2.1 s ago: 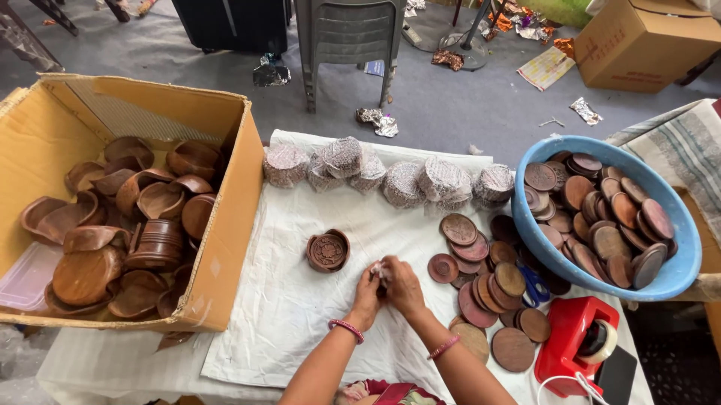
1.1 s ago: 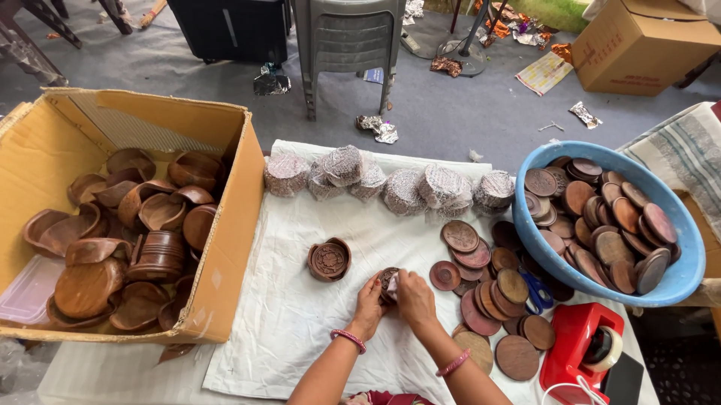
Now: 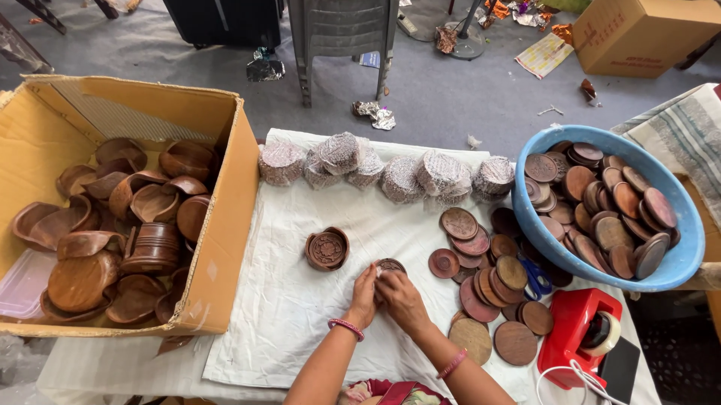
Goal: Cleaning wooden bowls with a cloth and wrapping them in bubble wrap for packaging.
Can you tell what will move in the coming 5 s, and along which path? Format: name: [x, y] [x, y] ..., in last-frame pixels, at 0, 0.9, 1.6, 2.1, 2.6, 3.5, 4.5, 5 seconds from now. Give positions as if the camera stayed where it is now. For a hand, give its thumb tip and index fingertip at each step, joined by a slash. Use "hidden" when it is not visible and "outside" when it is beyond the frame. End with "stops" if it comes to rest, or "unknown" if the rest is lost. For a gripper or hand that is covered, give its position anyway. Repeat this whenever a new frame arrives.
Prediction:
pale pink cleaning cloth: [381, 273] [389, 279] [392, 278] [395, 284] [380, 273] [407, 274] [397, 268] [380, 283]
left hand: [372, 267]/[382, 261] [379, 271]/[389, 265] [380, 273]/[384, 264] [383, 275]/[390, 269] [371, 258]/[390, 248] [397, 269]/[394, 246] [375, 255]/[391, 246] [364, 250]/[383, 241]
right hand: [384, 295]/[377, 280] [396, 287]/[396, 279] [399, 279]/[400, 270] [403, 284]/[402, 278] [379, 287]/[378, 278] [407, 265]/[398, 261] [405, 280]/[401, 259] [384, 302]/[379, 291]

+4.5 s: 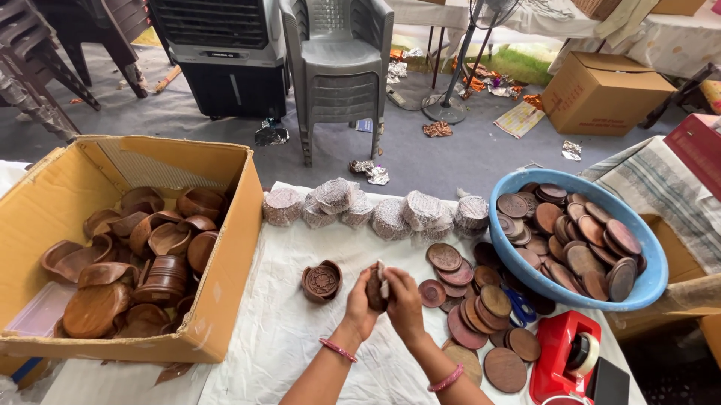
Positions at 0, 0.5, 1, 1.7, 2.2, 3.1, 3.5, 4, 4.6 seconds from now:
pale pink cleaning cloth: [383, 279] [367, 290] [375, 283] [374, 282] [369, 274] [376, 266] [377, 280] stops
left hand: [365, 271]/[379, 264] [355, 266]/[371, 259] [360, 266]/[374, 259] [363, 270]/[381, 262] [354, 260]/[387, 267] [375, 266]/[383, 274] [365, 268]/[381, 264] [363, 262]/[384, 260] [364, 271]/[385, 266]
right hand: [391, 291]/[386, 270] [372, 308]/[367, 296] [383, 301]/[373, 282] [382, 291]/[377, 273] [377, 295]/[366, 277] [385, 286]/[378, 267] [381, 294]/[385, 268] [368, 300]/[365, 282] [377, 287]/[376, 280]

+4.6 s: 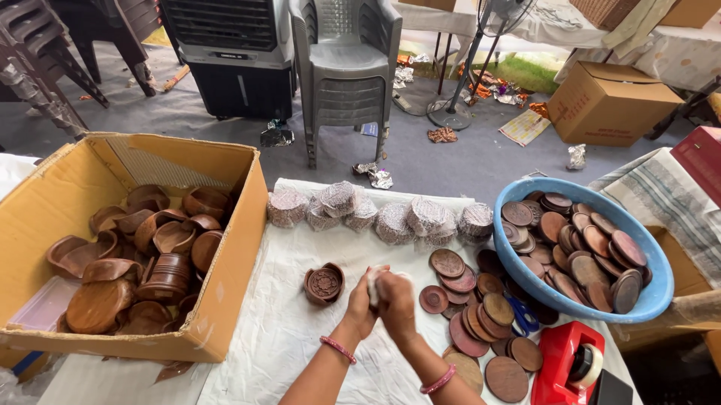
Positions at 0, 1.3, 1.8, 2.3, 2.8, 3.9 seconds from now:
dark carved wooden coaster: [376, 289] hidden [339, 280] [325, 272] stops
light brown wooden coaster: [498, 308] [498, 308] [498, 308] [498, 308] [510, 312] [383, 301]
pale pink cleaning cloth: [376, 285] [388, 286] [382, 317] [393, 315] [494, 298] [375, 301]
left hand: [366, 271]/[388, 267] [368, 266]/[369, 253] [367, 281]/[349, 255] [352, 284]/[331, 252] [362, 295]/[347, 255] [352, 287]/[378, 292]
right hand: [379, 288]/[378, 281] [393, 284]/[383, 265] [396, 292]/[385, 292] [405, 299]/[402, 291] [482, 300]/[504, 293] [381, 334]/[371, 309]

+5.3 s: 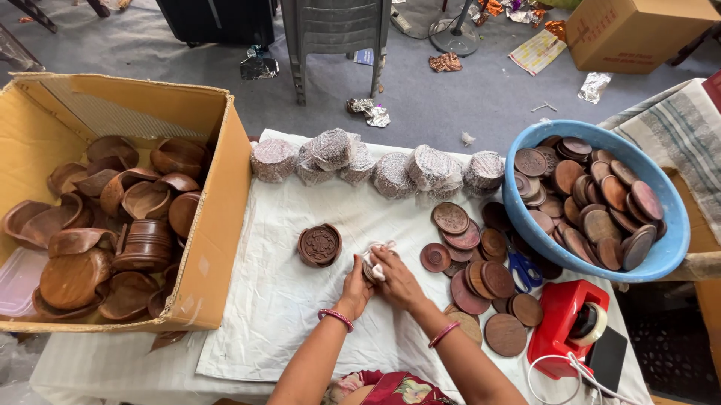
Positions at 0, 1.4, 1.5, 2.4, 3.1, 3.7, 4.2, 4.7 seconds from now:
pale pink cleaning cloth: [377, 261] [384, 281] [393, 273] [372, 266] [377, 275] [377, 275] [390, 266] [392, 267]
left hand: [356, 256]/[377, 260] [349, 254]/[379, 258] [351, 255]/[379, 259] [347, 254]/[367, 259] [349, 253]/[374, 262] [351, 253]/[377, 262] [366, 251]/[391, 253] [365, 251]/[372, 250]
right hand: [380, 275]/[372, 254] [385, 297]/[374, 281] [388, 290]/[382, 273] [368, 280]/[363, 263] [371, 295]/[366, 279] [376, 293]/[368, 281] [383, 278]/[377, 258] [396, 260]/[398, 251]

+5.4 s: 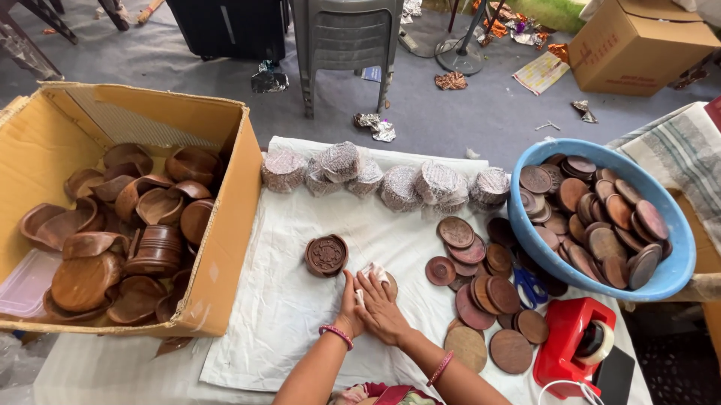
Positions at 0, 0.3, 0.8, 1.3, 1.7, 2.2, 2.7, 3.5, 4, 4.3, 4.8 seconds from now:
light brown wooden coaster: [382, 287] [378, 287] [371, 287] [379, 285] [374, 293] [329, 254] [328, 248] [334, 257] stops
pale pink cleaning cloth: [372, 280] [368, 276] [377, 285] [372, 280] [437, 280] [434, 288] stops
left hand: [343, 270]/[378, 268] [344, 270]/[377, 269] [362, 265]/[382, 274] [351, 265]/[379, 271] [371, 276]/[370, 271] [334, 253]/[327, 231] [345, 263]/[327, 233] [345, 270]/[338, 238] [464, 326]/[470, 308] outside outside
right hand: [356, 305]/[355, 277] [361, 289]/[360, 265] [393, 296]/[384, 277] [368, 314]/[359, 286] [426, 297]/[419, 281] [451, 275]/[465, 255] unknown

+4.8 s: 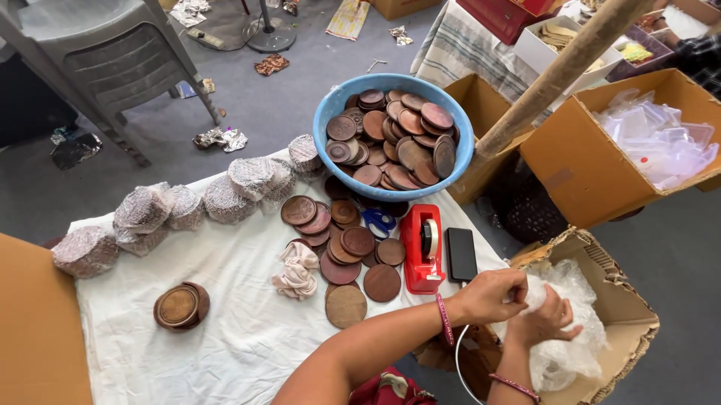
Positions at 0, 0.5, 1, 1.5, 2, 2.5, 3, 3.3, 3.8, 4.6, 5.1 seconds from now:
clear plastic wrap: [539, 301] [387, 220] [276, 273] [229, 278] [207, 290] [208, 284] [167, 253] [193, 256] [219, 268] [205, 288] [199, 300]
left hand: [521, 309]/[516, 299] [353, 199]/[340, 188] [230, 259]/[243, 225] [182, 289]/[183, 284] [182, 281]/[179, 267] [185, 285]/[176, 282] [174, 285]/[170, 268] [182, 281]/[181, 270] [186, 276]/[194, 276] [161, 273]/[154, 270] [156, 267]/[164, 272]
right hand: [524, 290]/[545, 289] [535, 332]/[579, 318] [335, 239]/[329, 217] [247, 243]/[247, 245] [210, 258]/[209, 260] [201, 256]/[203, 259] [190, 275]/[200, 269] [204, 269]/[213, 266] [231, 249]/[225, 247] [203, 285]/[206, 288] [204, 291]/[206, 281]

